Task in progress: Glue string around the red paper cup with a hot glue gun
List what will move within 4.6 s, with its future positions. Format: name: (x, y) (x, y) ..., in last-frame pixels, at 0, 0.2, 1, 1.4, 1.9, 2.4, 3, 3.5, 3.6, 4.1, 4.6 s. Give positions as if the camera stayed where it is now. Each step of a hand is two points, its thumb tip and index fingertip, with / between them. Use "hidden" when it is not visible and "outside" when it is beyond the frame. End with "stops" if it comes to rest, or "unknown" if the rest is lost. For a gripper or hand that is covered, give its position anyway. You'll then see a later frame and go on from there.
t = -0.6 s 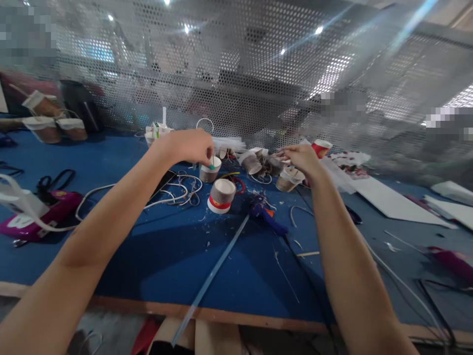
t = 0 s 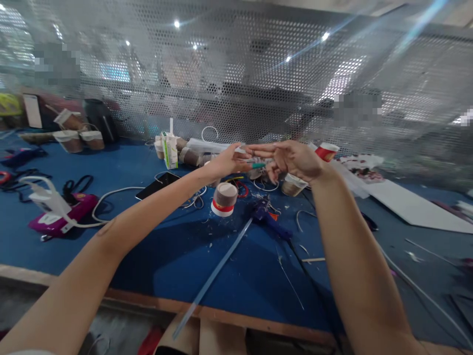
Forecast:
brown jute string: (257, 164) (256, 164) (254, 161) (249, 162) (243, 164) (236, 160) (244, 164) (247, 161) (247, 158) (246, 166) (247, 160)
left hand: (251, 166)/(246, 142) (253, 161)/(242, 138) (243, 156)/(251, 132) (233, 150)/(240, 129) (230, 156)/(240, 140) (229, 158)/(233, 146) (231, 157)/(236, 144) (209, 115)/(206, 110) (203, 108)/(199, 105) (227, 123)/(229, 115) (226, 104)/(229, 93)
right hand: (265, 143)/(246, 149) (267, 137)/(240, 150) (250, 144)/(255, 146) (248, 151)/(255, 149) (232, 150)/(245, 170) (229, 150)/(238, 171) (240, 157)/(252, 170) (283, 154)/(285, 161) (284, 155)/(291, 154) (250, 152)/(253, 132) (253, 142)/(245, 163)

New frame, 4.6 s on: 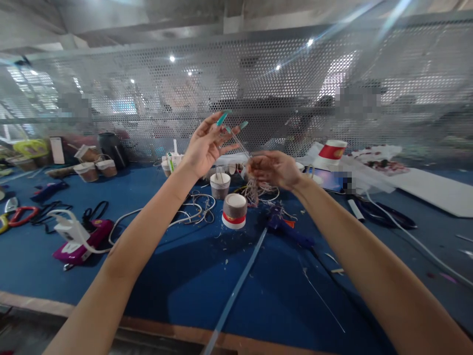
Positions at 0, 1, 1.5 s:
brown jute string: (250, 170) (237, 170) (231, 187)
left hand: (222, 122)/(223, 112) (207, 124)/(210, 121) (236, 163)/(240, 150)
right hand: (253, 152)/(248, 173) (262, 158)/(260, 152) unknown

